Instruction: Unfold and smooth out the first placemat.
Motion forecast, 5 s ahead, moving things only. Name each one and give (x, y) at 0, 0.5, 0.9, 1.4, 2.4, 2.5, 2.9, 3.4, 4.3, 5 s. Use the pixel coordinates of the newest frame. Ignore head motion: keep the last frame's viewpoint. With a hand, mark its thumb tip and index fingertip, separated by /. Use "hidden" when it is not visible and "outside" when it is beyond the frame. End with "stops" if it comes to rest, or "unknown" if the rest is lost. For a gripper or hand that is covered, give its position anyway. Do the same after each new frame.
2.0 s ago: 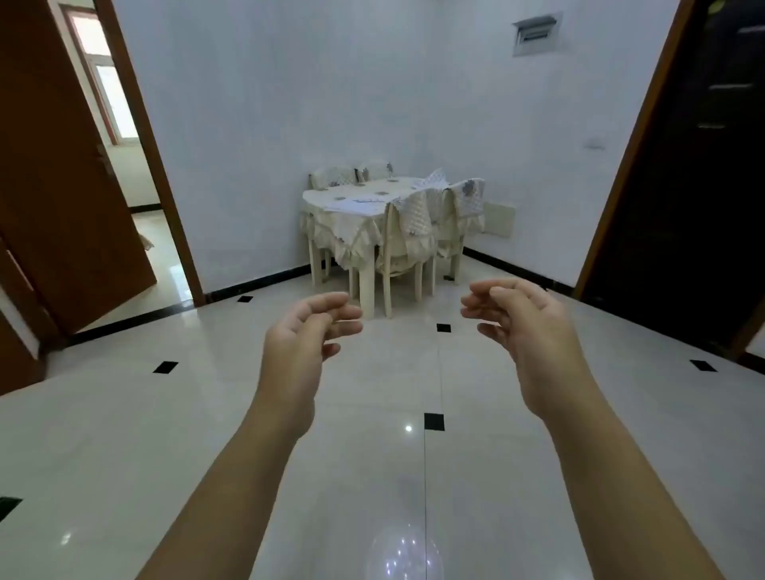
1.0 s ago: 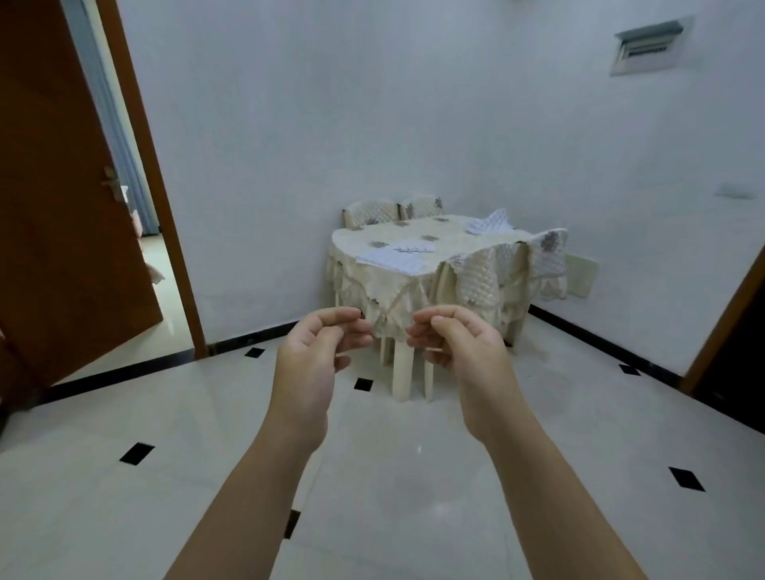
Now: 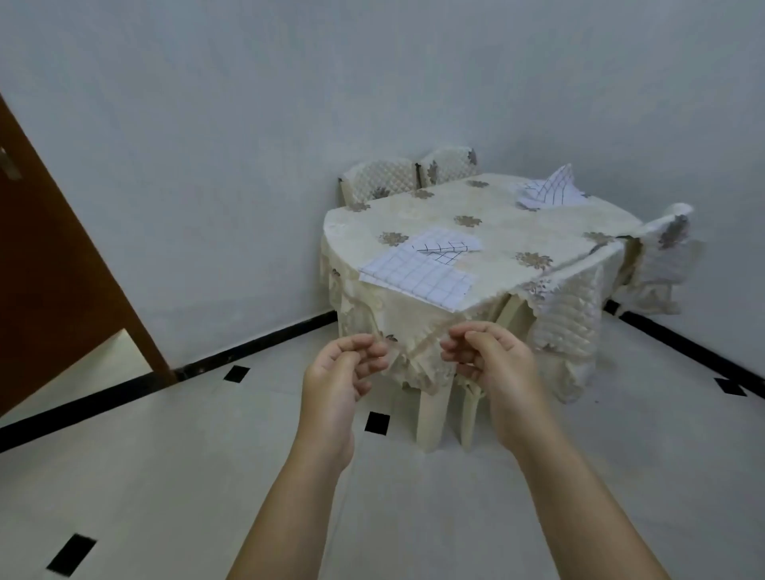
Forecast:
white grid-pattern placemat: (417, 279) (417, 279) (417, 279) (417, 279) (421, 278) (421, 280) (419, 278) (415, 246) (377, 191) (380, 193)
left hand: (355, 357)/(376, 338) (304, 250)/(312, 239) (348, 230)/(355, 223) (393, 231)/(400, 228) (388, 260)/(379, 258) (388, 260)/(380, 261) (386, 257)/(385, 260) (382, 227)/(382, 227) (360, 158)/(361, 157) (347, 201)/(350, 198)
right hand: (465, 337)/(447, 334) (353, 246)/(343, 240) (391, 231)/(382, 226) (444, 236)/(441, 235) (458, 278)/(483, 284) (459, 278)/(478, 286) (465, 283)/(471, 288) (461, 241)/(461, 241) (432, 172)/(432, 169) (419, 213)/(414, 205)

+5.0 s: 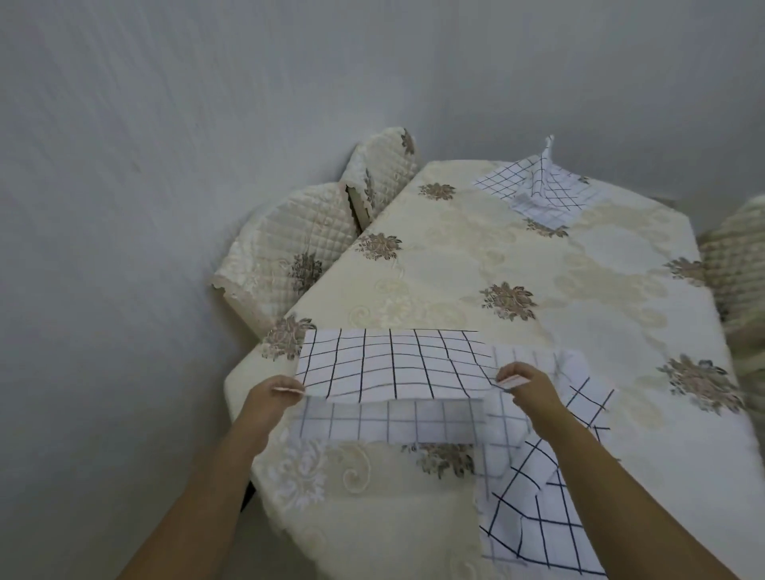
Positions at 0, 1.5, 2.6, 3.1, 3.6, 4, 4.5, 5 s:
white grid-pattern placemat: (394, 368) (390, 374) (378, 375) (340, 314) (374, 332) (379, 337) (365, 330) (365, 329)
left hand: (297, 397)/(302, 389) (304, 354)/(308, 349) (348, 321)/(355, 310) (327, 255)/(339, 256) (349, 318)/(366, 314) (337, 330)/(351, 318) (308, 313)/(322, 313) (304, 315)/(314, 316)
right hand: (506, 386)/(500, 383) (485, 370)/(479, 368) (376, 321)/(379, 301) (366, 281)/(370, 285) (404, 332)/(401, 333) (412, 344)/(409, 344) (409, 337)/(405, 341) (395, 349)/(396, 359)

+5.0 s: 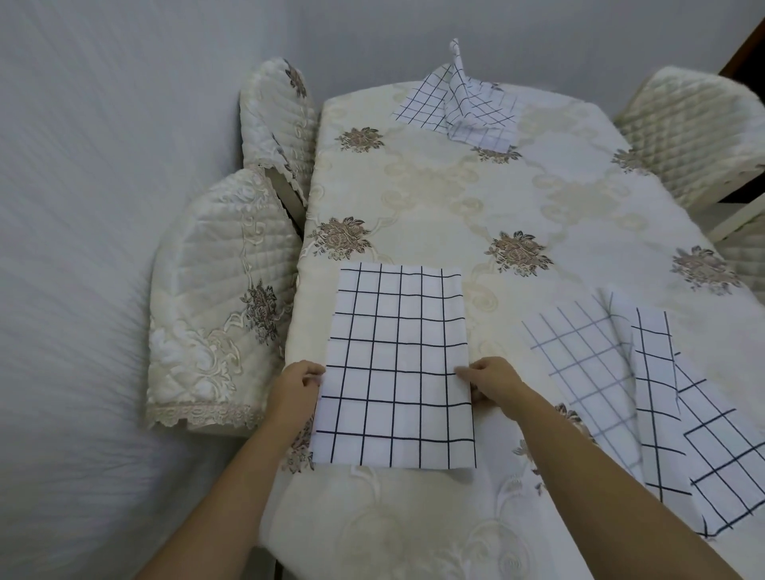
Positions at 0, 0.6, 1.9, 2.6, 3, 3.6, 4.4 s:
left hand: (309, 378)/(323, 372) (327, 408)/(322, 408) (339, 421)/(316, 433) (330, 417)/(309, 409) (324, 409)/(313, 412) (326, 400)/(317, 414) (325, 417)/(321, 386)
right hand: (455, 371)/(464, 383) (460, 413)/(467, 420) (453, 411)/(483, 421) (454, 414)/(484, 420) (460, 418)/(487, 421) (456, 413)/(488, 420) (458, 400)/(478, 402)

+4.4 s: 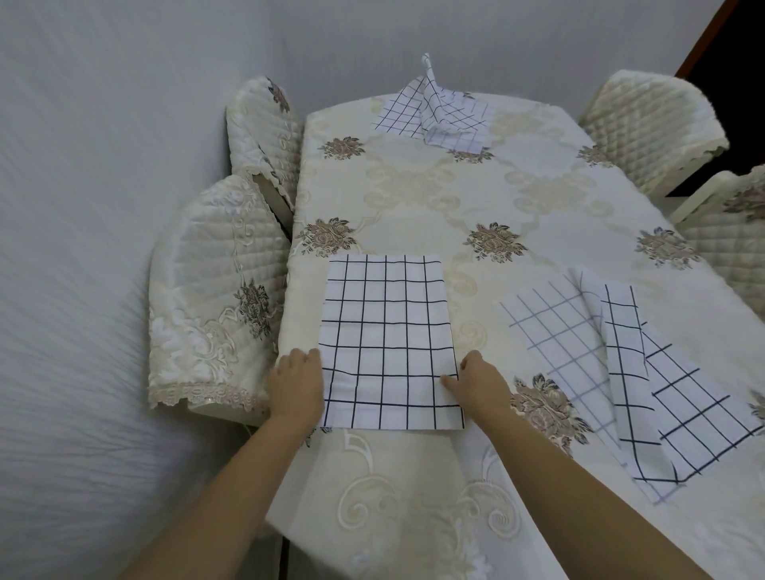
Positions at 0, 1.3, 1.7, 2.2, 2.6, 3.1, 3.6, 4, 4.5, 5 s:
left hand: (318, 399)/(314, 371) (412, 411)/(415, 386) (401, 397)/(401, 371) (336, 378)/(327, 369) (348, 341)/(335, 316) (383, 338)/(373, 326) (398, 334)/(393, 324) (397, 326)/(396, 312) (402, 311)/(394, 303) (355, 282)/(343, 274)
right hand: (443, 375)/(461, 375) (433, 376)/(443, 359) (406, 378)/(404, 360) (435, 363)/(448, 335) (429, 342)/(442, 314) (409, 318)/(439, 295) (406, 321)/(421, 310) (415, 310)/(417, 297) (413, 286)/(418, 271) (425, 271)/(428, 267)

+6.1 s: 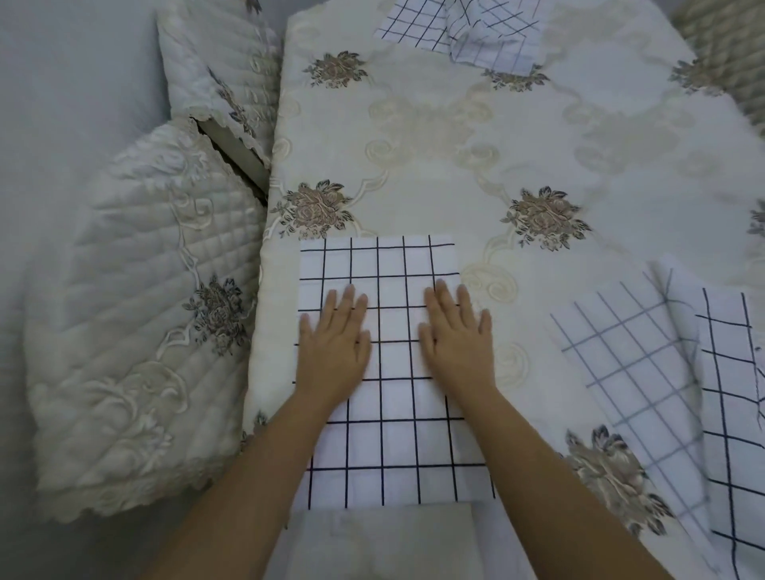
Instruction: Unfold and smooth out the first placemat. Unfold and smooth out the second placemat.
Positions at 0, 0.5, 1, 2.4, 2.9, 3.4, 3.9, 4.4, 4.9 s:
white grid-pattern placemat: (699, 413) (699, 413) (699, 413) (699, 413) (694, 405) (686, 412) (675, 417) (673, 412) (688, 384)
left hand: (365, 329)/(360, 297) (372, 367)/(366, 330) (308, 408)/(291, 359) (599, 473)/(613, 465) (709, 458)/(691, 435) (740, 423)/(671, 413) (659, 436)/(677, 466) (638, 428)/(654, 457) (638, 403)/(660, 427)
right hand: (423, 322)/(428, 289) (418, 354)/(430, 323) (469, 382)/(484, 345) (723, 450)/(708, 437) (751, 425)/(759, 406) (759, 405)/(736, 381) (747, 422)/(727, 382) outside outside

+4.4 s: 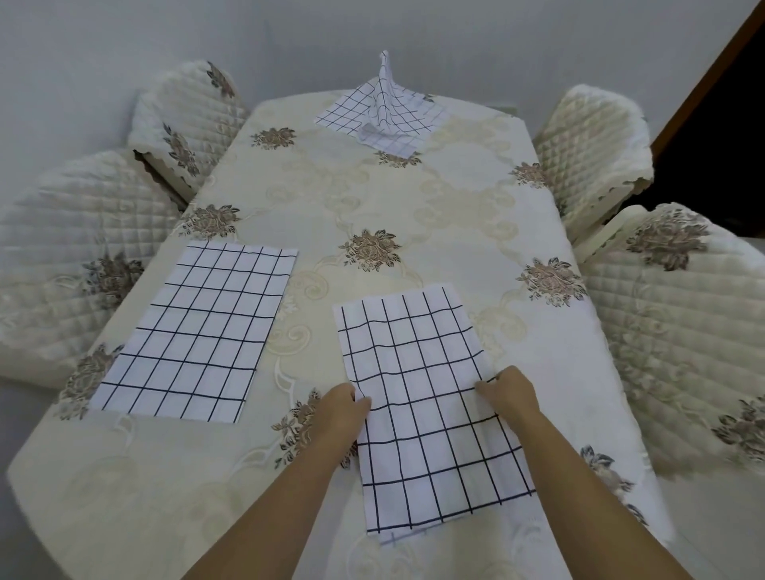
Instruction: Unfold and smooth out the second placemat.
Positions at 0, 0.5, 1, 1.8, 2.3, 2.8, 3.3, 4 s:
white grid-pattern placemat: (421, 401) (431, 379) (434, 381) (439, 383) stops
left hand: (364, 394)/(351, 405) (365, 374)/(360, 385) (359, 392)/(350, 402) (370, 406)/(354, 417) (373, 404)/(357, 417) (354, 460)/(377, 416) (378, 418)/(405, 379) (405, 428)/(401, 403)
right hand: (479, 383)/(493, 388) (489, 386)/(485, 392) (496, 412)/(512, 425) (511, 411)/(529, 432) (514, 409)/(529, 431) (490, 428)/(483, 414) (424, 436)/(429, 412) (470, 415)/(485, 397)

